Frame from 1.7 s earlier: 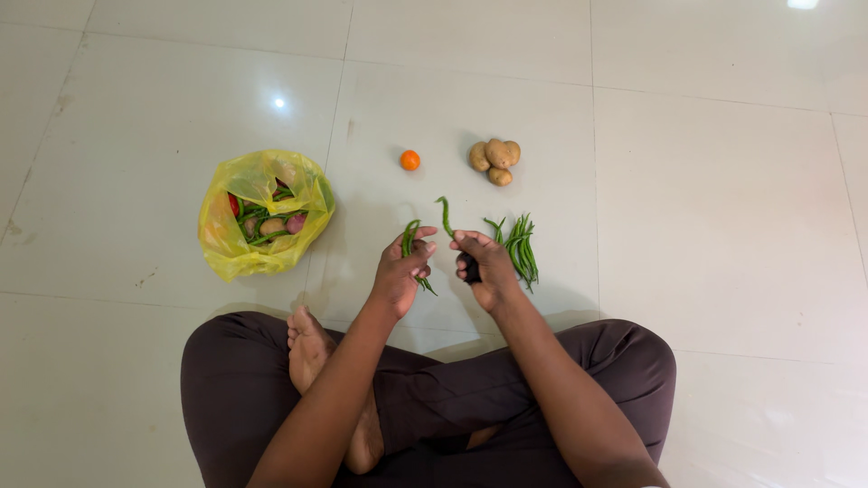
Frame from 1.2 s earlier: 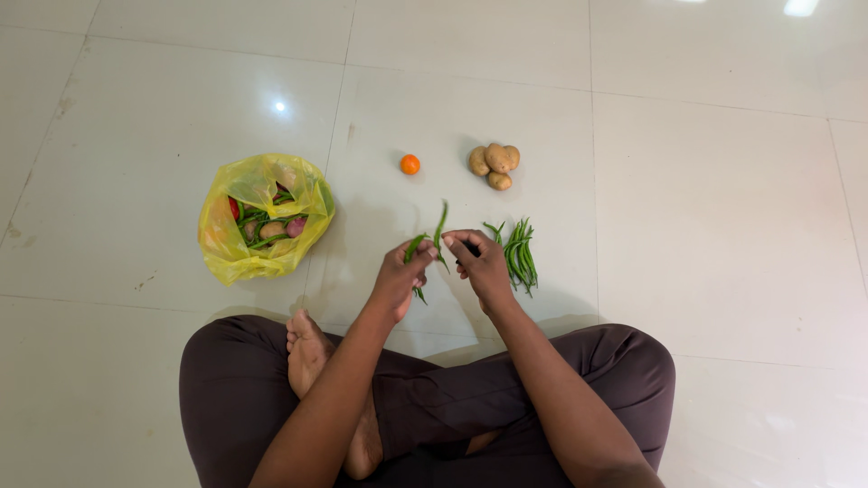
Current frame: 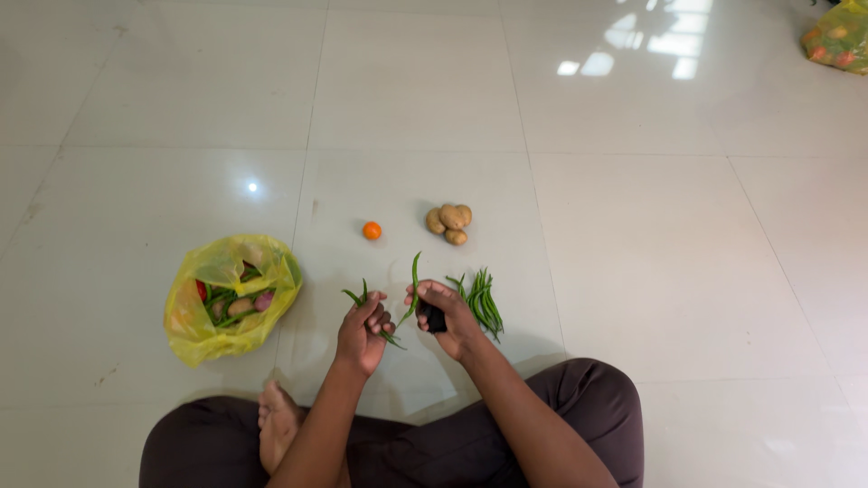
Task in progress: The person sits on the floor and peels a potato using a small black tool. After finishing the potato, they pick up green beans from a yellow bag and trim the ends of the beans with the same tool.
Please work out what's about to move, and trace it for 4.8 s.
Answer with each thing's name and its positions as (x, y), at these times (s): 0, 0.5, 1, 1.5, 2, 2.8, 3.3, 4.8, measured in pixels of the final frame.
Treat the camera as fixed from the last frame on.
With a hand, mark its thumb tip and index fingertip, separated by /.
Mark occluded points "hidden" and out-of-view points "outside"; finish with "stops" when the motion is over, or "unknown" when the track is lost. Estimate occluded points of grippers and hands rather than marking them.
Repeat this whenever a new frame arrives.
small black cloth: (433, 317) (432, 313) (440, 300) (437, 283) (424, 286) (415, 294) (410, 284) (422, 294)
long curved green chili: (415, 282) (414, 274) (406, 280) (406, 267) (410, 268) (412, 265) (414, 266) (440, 282)
small bunch of green chilies: (369, 309) (382, 318) (379, 314) (375, 305) (374, 306) (370, 304) (371, 303) (386, 308)
left hand: (374, 299)/(379, 302) (398, 306)/(405, 308) (391, 302)/(397, 304) (401, 301)/(393, 300) (402, 304)/(391, 300) (402, 299)/(392, 295) (403, 300)/(392, 298) (415, 310)/(406, 309)
right hand: (422, 287)/(412, 292) (416, 293)/(408, 292) (436, 286)/(431, 272) (438, 274)/(436, 261) (429, 283)/(423, 278) (440, 283)/(413, 282) (420, 290)/(410, 274) (415, 293)/(414, 289)

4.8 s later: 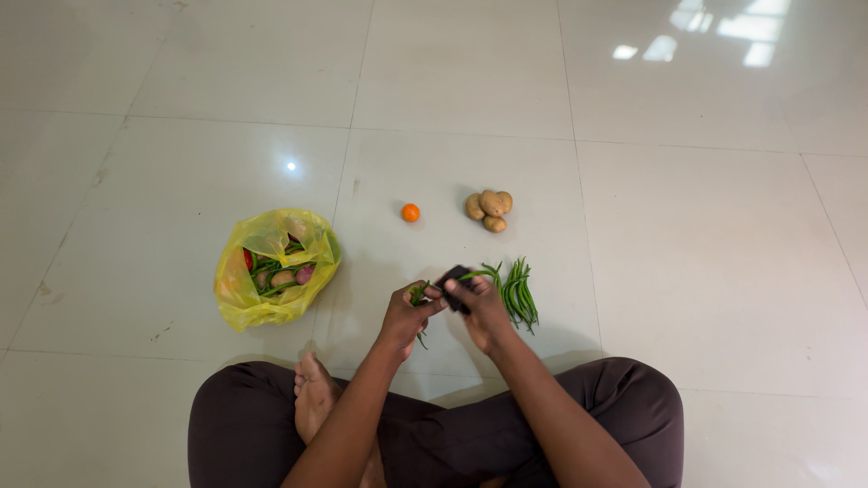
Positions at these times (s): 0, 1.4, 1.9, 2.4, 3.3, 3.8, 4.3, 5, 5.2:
small black cloth: (454, 286) (483, 267) (474, 273) (467, 271) (447, 279) (449, 284) (460, 278) stops
long curved green chili: (473, 275) (461, 282) (456, 283) (435, 252) (460, 270) (455, 267) (458, 274) stops
small bunch of green chilies: (418, 297) (411, 300) (419, 300) (400, 293) (412, 296) (412, 293) (392, 290) (178, 184) (178, 174)
left hand: (447, 301)/(437, 299) (437, 303)/(437, 301) (442, 307)/(431, 303) (431, 291)/(423, 288) (437, 294)/(437, 295) (441, 299)/(433, 295) (412, 284)/(408, 266) (204, 201)/(143, 167) (199, 183)/(163, 163)
right hand: (448, 284)/(447, 280) (468, 270)/(473, 254) (466, 267)/(464, 263) (485, 264)/(472, 258) (442, 288)/(441, 276) (443, 290)/(444, 281) (452, 281)/(455, 274) stops

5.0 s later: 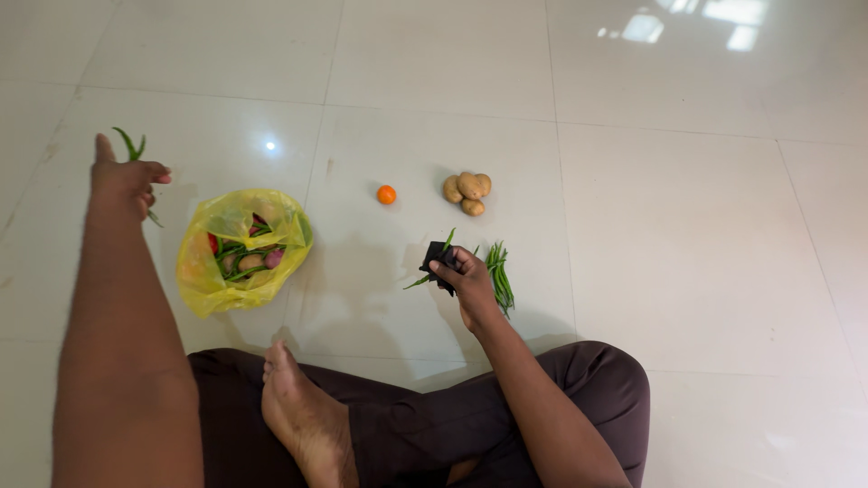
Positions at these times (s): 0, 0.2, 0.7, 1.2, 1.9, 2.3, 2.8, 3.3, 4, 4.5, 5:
small black cloth: (439, 262) (439, 262) (429, 261) (428, 257) (419, 268) (440, 255) (426, 262) (440, 256) (440, 253) (430, 258) (420, 263)
long curved green chili: (439, 259) (439, 258) (433, 253) (434, 248) (434, 253) (426, 268) (418, 274) (429, 274) (428, 270) (421, 268) (432, 256)
small bunch of green chilies: (136, 157) (134, 146) (387, 288) (383, 282) (382, 279) (388, 282) (393, 287) (392, 289) (390, 288) (382, 284) (382, 280)
left hand: (165, 177)/(96, 138) (158, 157)/(116, 134) (406, 279)/(406, 287) (405, 279)/(409, 283) (409, 283)/(406, 280) (407, 284)/(400, 281) (410, 287)/(401, 285) (410, 291)/(414, 286) (420, 291)/(415, 291) (408, 281)/(400, 279) (405, 280)/(404, 277)
right hand: (432, 265)/(435, 259) (430, 263)/(433, 260) (420, 267)/(424, 262) (424, 265)/(428, 254) (414, 275)/(415, 268) (446, 247)/(442, 247) (432, 253)/(424, 258) (438, 249)/(435, 252) (441, 249)/(439, 245) (430, 256)/(427, 256) (415, 268)/(416, 265)

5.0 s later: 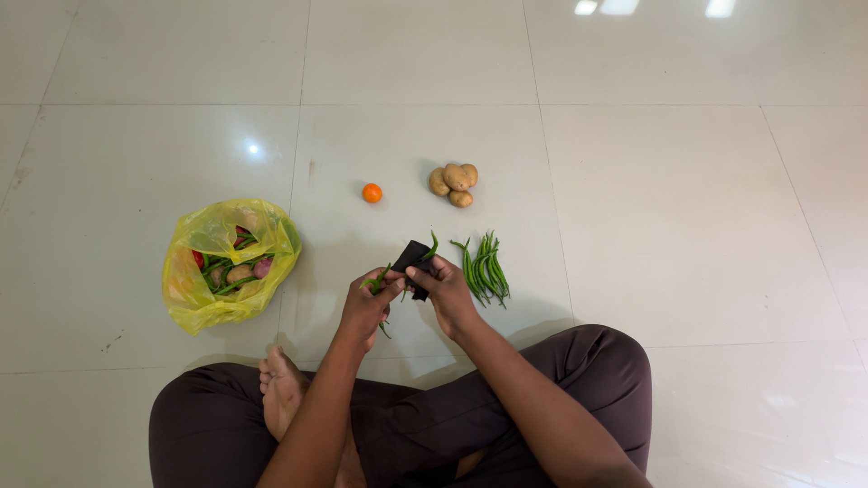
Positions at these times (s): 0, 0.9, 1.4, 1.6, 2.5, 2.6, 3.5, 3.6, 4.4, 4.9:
small black cloth: (415, 264) (414, 267) (410, 267) (417, 262) (443, 244) (440, 247) (421, 258) (414, 264) (417, 265) (437, 254)
left hand: (402, 282)/(401, 280) (406, 287)/(387, 269) (402, 286)/(381, 266) (406, 285)/(393, 268) (398, 276)/(408, 280) (401, 275)/(411, 279) (404, 285)/(393, 292) (402, 284)/(393, 291) (406, 280)/(411, 293) (417, 295)/(404, 295)
right hand: (410, 270)/(412, 267) (412, 265)/(413, 262) (404, 277)/(405, 268) (411, 270)/(413, 261) (441, 244)/(440, 241) (437, 246)/(436, 243) (414, 269)/(416, 266) (405, 275)/(412, 277) (409, 273)/(412, 273) (434, 251)/(433, 244)

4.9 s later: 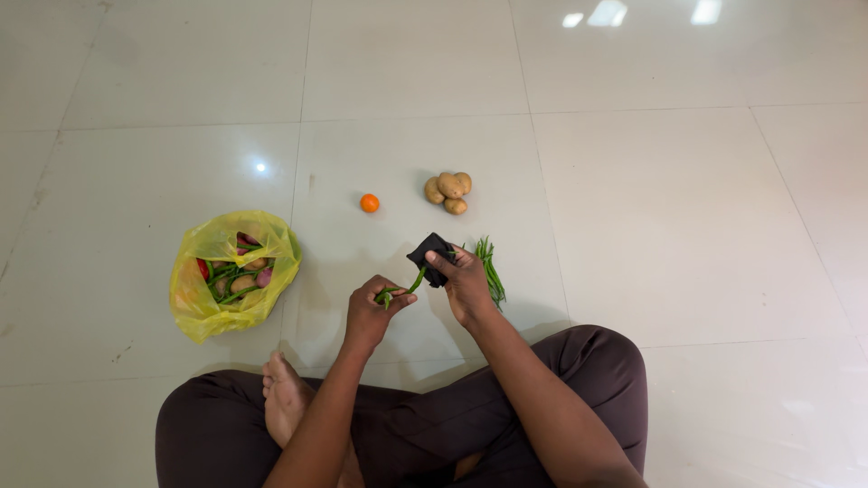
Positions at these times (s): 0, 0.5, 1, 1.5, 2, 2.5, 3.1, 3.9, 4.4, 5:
small black cloth: (433, 256) (424, 260) (445, 254) (514, 214) (464, 239) (420, 273) (414, 271) (433, 260) (416, 273) (419, 272)
long curved green chili: (423, 271) (411, 280) (433, 279) (461, 256) hidden hidden hidden hidden hidden hidden
small bunch of green chilies: (385, 297) (383, 297) (406, 298) (449, 266) (384, 292) (367, 278) (363, 276) (379, 272) (388, 293) (346, 291)
slender green chili: hidden hidden hidden hidden hidden hidden (387, 257) (422, 273) (427, 262) (428, 265)
left hand: (414, 297)/(401, 298) (406, 292)/(398, 283) (425, 299)/(415, 296) (467, 269)/(459, 273) (390, 288)/(396, 283) (373, 283)/(378, 275) (388, 281)/(384, 282) (388, 277)/(390, 283) (400, 284)/(404, 289) (389, 277)/(375, 299)
right hand: (430, 254)/(429, 247) (419, 271)/(419, 246) (444, 267)/(440, 239) (506, 220)/(510, 211) (470, 243)/(462, 228) (425, 278)/(418, 264) (433, 278)/(413, 259) (430, 261)/(429, 253) (411, 275)/(410, 273) (413, 273)/(418, 274)

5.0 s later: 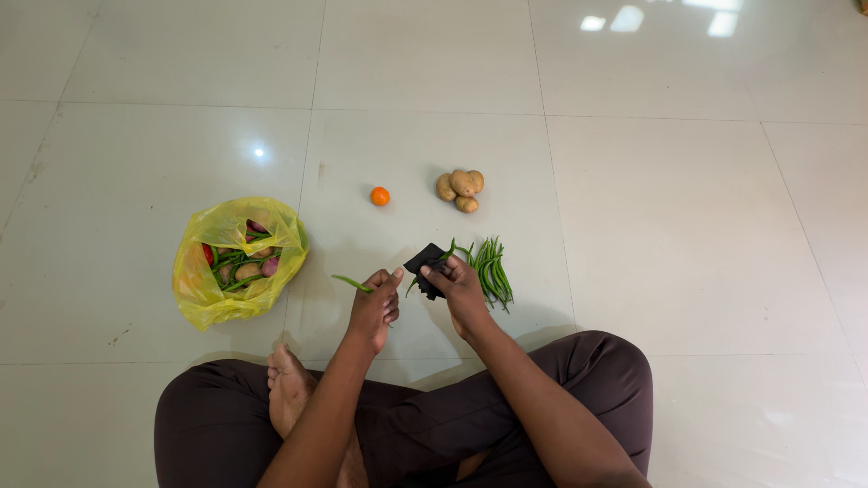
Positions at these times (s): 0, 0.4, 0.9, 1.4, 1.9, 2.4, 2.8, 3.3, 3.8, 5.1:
small black cloth: (430, 267) (431, 265) (445, 254) (419, 272) (439, 259) (418, 274) (446, 257) (419, 275) (450, 255) (414, 270)
small bunch of green chilies: (357, 283) (373, 283) (369, 285) (368, 284) (386, 285) (379, 280) (381, 284) (375, 285) (377, 285) (361, 278)
slender green chili: (439, 260) (440, 259) (434, 264) (436, 249) (440, 256) (431, 262) (432, 270) (427, 254) (433, 273) (422, 252)
left hand: (400, 271)/(385, 292) (411, 284)/(414, 292) (415, 285)/(416, 288) (413, 290)/(410, 288) (413, 283)/(421, 286) (412, 292)/(410, 293) (418, 296)/(406, 293) (415, 291)/(400, 294) (420, 294)/(406, 296) (412, 286)/(407, 291)
right hand: (424, 268)/(429, 269) (427, 267)/(429, 265) (450, 252)/(448, 254) (417, 274)/(413, 274) (440, 256)/(437, 257) (416, 281)/(414, 282) (453, 251)/(446, 254) (412, 283)/(412, 281) (455, 246)/(450, 251) (423, 272)/(409, 275)

